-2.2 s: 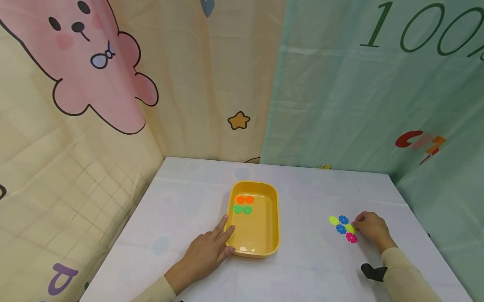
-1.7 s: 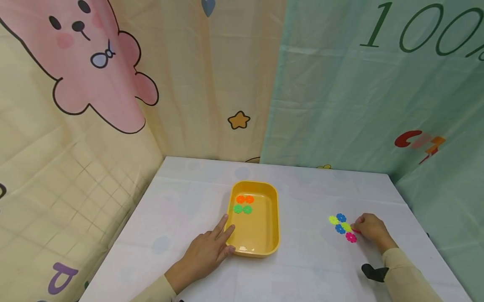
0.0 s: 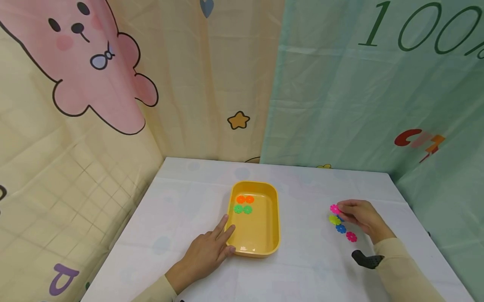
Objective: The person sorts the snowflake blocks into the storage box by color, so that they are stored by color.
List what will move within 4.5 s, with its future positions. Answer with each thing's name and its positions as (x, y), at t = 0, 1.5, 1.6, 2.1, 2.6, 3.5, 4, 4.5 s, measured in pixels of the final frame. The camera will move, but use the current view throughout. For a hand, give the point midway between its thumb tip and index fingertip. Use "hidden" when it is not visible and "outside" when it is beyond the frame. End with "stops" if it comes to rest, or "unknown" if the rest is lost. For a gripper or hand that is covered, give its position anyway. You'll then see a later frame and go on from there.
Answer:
pink snowflake block: (335, 209) (297, 190) (294, 188) (276, 186) (263, 188) (244, 208) (239, 217) (239, 217)
right hand: (339, 206) (300, 185) (296, 185) (277, 183) (263, 185) (244, 205) (240, 215) (239, 216)

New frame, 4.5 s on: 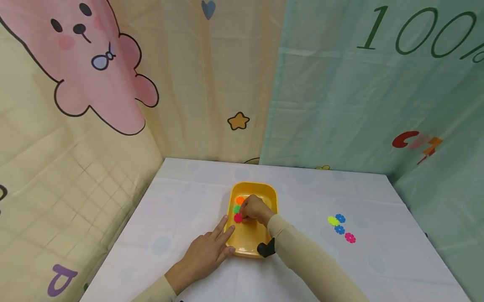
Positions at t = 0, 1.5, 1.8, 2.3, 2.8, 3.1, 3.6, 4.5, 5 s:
pink snowflake block: (350, 238) (350, 238) (350, 238) (350, 238) (350, 238) (350, 233) (350, 233) (345, 238) (332, 221)
right hand: (239, 217) (281, 195) (306, 199) (339, 216) (346, 231) (347, 234) (349, 236) (345, 236) (332, 219)

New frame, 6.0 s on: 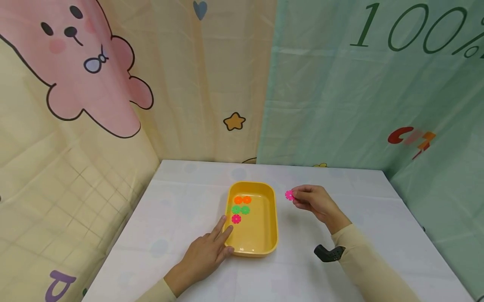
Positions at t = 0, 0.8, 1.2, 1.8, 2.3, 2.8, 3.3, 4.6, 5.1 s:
pink snowflake block: (290, 195) (260, 191) (254, 192) (244, 197) (243, 204) (245, 216) stops
right hand: (291, 192) (260, 189) (254, 191) (244, 195) (243, 204) (246, 215) (247, 216) (306, 184) (336, 204)

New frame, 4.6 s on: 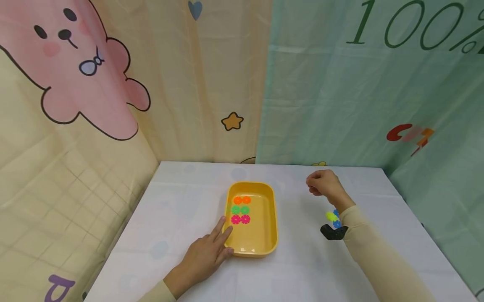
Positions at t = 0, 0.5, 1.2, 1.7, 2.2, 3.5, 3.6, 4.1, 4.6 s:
yellow snowflake block: (333, 218) (333, 218) (333, 218) (331, 215) (330, 216) (314, 217) (311, 215) (294, 205) (276, 200)
right hand: (306, 182) (336, 202) (337, 211) (331, 216) (332, 220) (313, 213) (310, 211) (291, 200) (274, 195)

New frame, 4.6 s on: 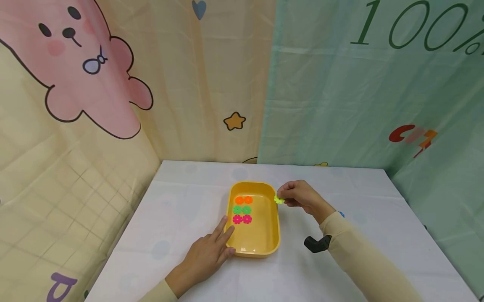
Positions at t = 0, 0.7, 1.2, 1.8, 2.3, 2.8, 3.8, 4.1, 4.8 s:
yellow snowflake block: (279, 200) (258, 204) (243, 218) (238, 228) stops
right hand: (277, 195) (255, 201) (243, 214) (237, 225) (237, 227) (238, 223) (282, 193) (304, 196) (334, 212)

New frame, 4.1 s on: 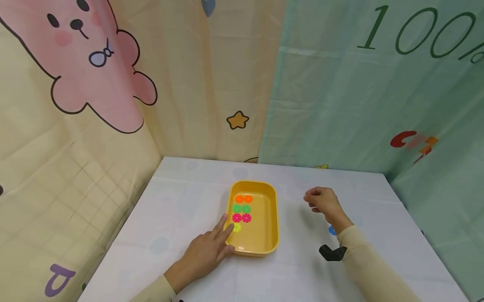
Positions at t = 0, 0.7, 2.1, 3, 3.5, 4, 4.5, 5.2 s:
yellow snowflake block: (330, 220) (330, 220) (328, 219) (328, 223) (312, 208) (292, 200) (274, 198) (257, 203)
right hand: (304, 197) (333, 215) (329, 221) (330, 221) (314, 205) (292, 196) (274, 195) (257, 200)

